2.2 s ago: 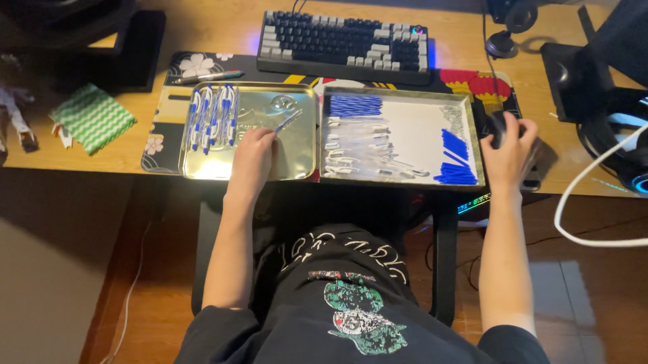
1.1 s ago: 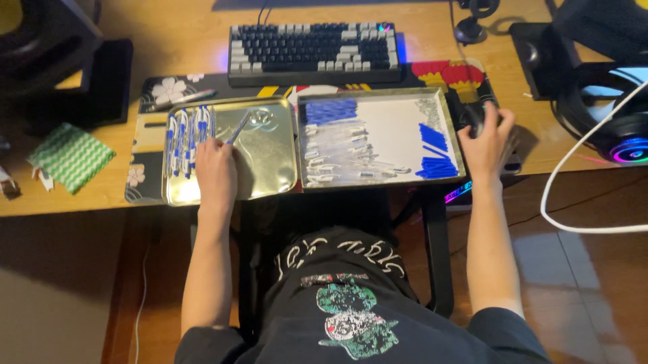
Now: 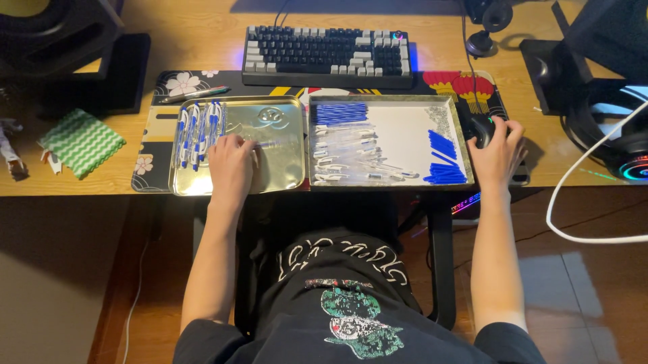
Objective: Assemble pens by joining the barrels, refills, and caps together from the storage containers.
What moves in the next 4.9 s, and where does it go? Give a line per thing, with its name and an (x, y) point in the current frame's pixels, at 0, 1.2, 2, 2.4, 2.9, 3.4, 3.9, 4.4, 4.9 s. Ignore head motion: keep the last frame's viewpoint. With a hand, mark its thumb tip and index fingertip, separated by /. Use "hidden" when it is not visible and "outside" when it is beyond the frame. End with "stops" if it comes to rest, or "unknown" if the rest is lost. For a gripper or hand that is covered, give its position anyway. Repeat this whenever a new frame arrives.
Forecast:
assembled blue and clear pen: (257, 147) (238, 124) (229, 120) (224, 128) stops
left hand: (250, 152)/(255, 150) (237, 143)/(240, 147) (242, 145)/(241, 143) (321, 151)/(323, 147) (329, 150)/(329, 149) (328, 141)/(326, 141) (321, 138)/(321, 145) (318, 137)/(319, 143) (354, 148)/(353, 146)
right hand: (475, 141)/(494, 120) (479, 139)/(498, 117) (477, 136)/(495, 116) (478, 135)/(494, 115) (478, 134)/(493, 114) (472, 137)/(485, 112) (471, 137)/(481, 113) (473, 138)/(477, 120) (472, 138)/(486, 121)

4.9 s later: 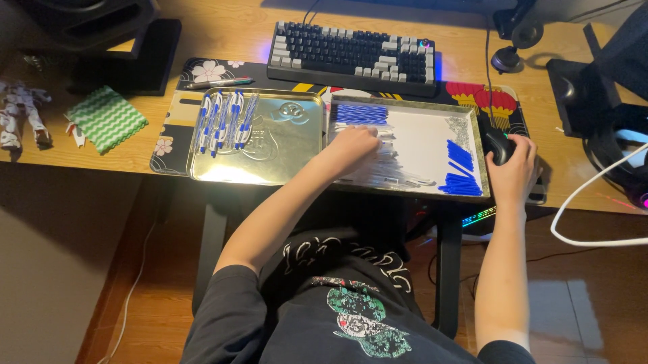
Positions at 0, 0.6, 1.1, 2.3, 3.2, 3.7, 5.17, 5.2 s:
clear pen barrel with white clip: (379, 138) (379, 119) (337, 115) (331, 159) (360, 196) (354, 186) (364, 170) (364, 170)
black computer mouse: (498, 147) (498, 147) (506, 148) (520, 156) stops
left hand: (372, 154)/(372, 152) (383, 133)/(396, 119) (335, 141)/(335, 108) (338, 174)/(341, 163) (354, 199)/(359, 195) (350, 194)/(359, 185) (347, 186)/(366, 172) (347, 186)/(366, 172)
right hand: (492, 154)/(508, 139) (493, 156)/(508, 133) (501, 153)/(514, 137) (491, 121)/(479, 122) (454, 134)/(457, 136) (453, 126)/(455, 124) (376, 169)/(381, 167) (376, 169)/(381, 167)

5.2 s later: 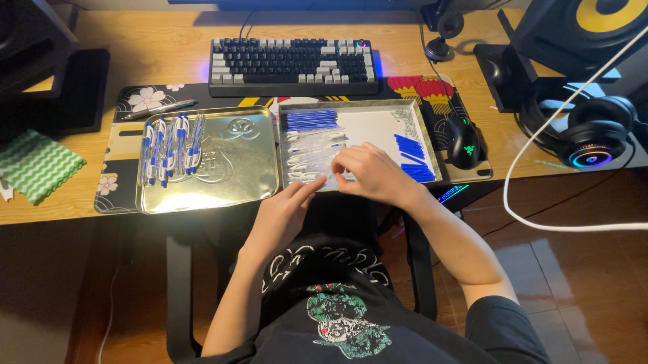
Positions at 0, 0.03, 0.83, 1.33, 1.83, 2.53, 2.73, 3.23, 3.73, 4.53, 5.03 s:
clear pen barrel with white clip: (323, 179) (323, 179) (325, 182) (294, 173) (294, 172) (296, 173) (298, 177) (304, 180) stops
black computer mouse: (463, 141) (463, 141) (463, 141) (463, 141) (457, 128) (452, 129) (451, 128) (444, 128) (445, 129) (445, 130) (451, 129)
left hand: (309, 198)/(325, 182) (309, 198)/(325, 181) (311, 199)/(325, 184) (295, 182)/(291, 173) (294, 181)/(291, 170) (298, 182)/(295, 171) (300, 184)/(297, 175) (304, 186)/(303, 176) stops
right hand: (334, 177)/(339, 174) (334, 176)/(339, 173) (330, 184)/(334, 182) (360, 153)/(359, 148) (440, 119)/(454, 104) (448, 130)/(462, 115) (447, 132)/(461, 117) (439, 131)/(452, 114) (437, 132)/(451, 116) (440, 135)/(449, 118) (446, 132)/(456, 118)

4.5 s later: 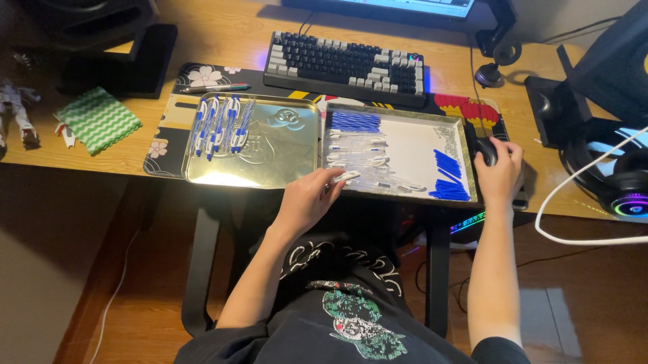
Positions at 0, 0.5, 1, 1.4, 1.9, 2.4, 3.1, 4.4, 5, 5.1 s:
clear pen barrel with white clip: (342, 178) (344, 177) (342, 175) (342, 175) (342, 175) (319, 158) (337, 172) stops
black computer mouse: (486, 152) (493, 152) (507, 168) stops
left hand: (343, 183)/(344, 174) (343, 184)/(341, 173) (341, 183)/(339, 175) (341, 185)/(338, 175) (341, 182)/(340, 174) (320, 169)/(322, 158) (336, 180)/(336, 169) stops
right hand: (479, 156)/(491, 141) (486, 154)/(499, 143) (447, 121)/(444, 123) (381, 149)/(378, 139) (385, 152)/(385, 149) (393, 139)/(391, 139) (381, 125)/(380, 125) stops

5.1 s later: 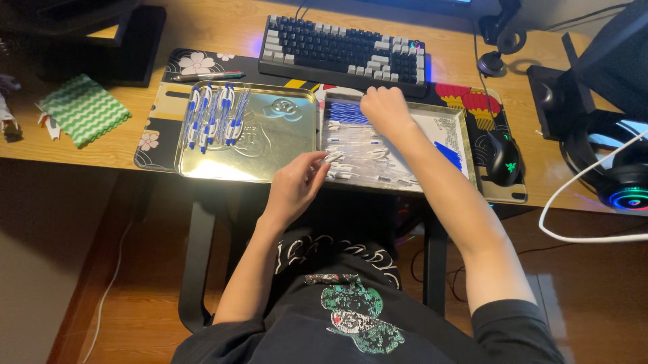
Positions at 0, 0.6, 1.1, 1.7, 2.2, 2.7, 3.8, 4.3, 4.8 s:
clear pen barrel with white clip: (330, 158) (311, 158) (331, 173) (339, 185) (343, 188) (340, 189) (347, 181) (354, 178) (319, 165)
thin blue ink refill: hidden (400, 180) (388, 188) (388, 183) (393, 176) (390, 180) (384, 179) (371, 177) hidden
left hand: (328, 168)/(327, 155) (319, 163)/(321, 141) (343, 176)/(349, 167) (356, 183)/(354, 182) (357, 186)/(365, 185) (356, 185)/(359, 185) (356, 185)/(359, 181) (352, 182)/(361, 171) (326, 167)/(325, 147)
right hand: (375, 114)/(371, 108) (398, 175)/(397, 166) (422, 183)/(425, 177) (426, 176)/(425, 174) (427, 172)/(427, 169) (427, 174)/(426, 171) (412, 174)/(414, 173) (393, 173)/(391, 165) (440, 144)/(440, 150)

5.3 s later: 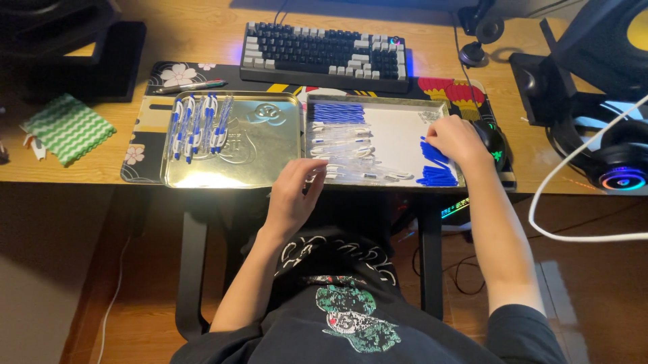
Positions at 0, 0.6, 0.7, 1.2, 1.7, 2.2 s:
clear pen barrel with white clip: (312, 174) (327, 183) (332, 187) (350, 192) (342, 190) (341, 192)
blue pen cap piece: hidden (413, 131) (410, 142) (377, 179) (366, 183) (360, 186)
left hand: (322, 172)/(329, 164) (335, 179)/(343, 170) (342, 183)/(350, 174) (359, 194)/(366, 183) stops
right hand: (429, 139)/(428, 146) (411, 129)/(421, 100) (413, 137)/(417, 122) (378, 175)/(385, 165) (367, 182)/(370, 175) (359, 187)/(361, 181)

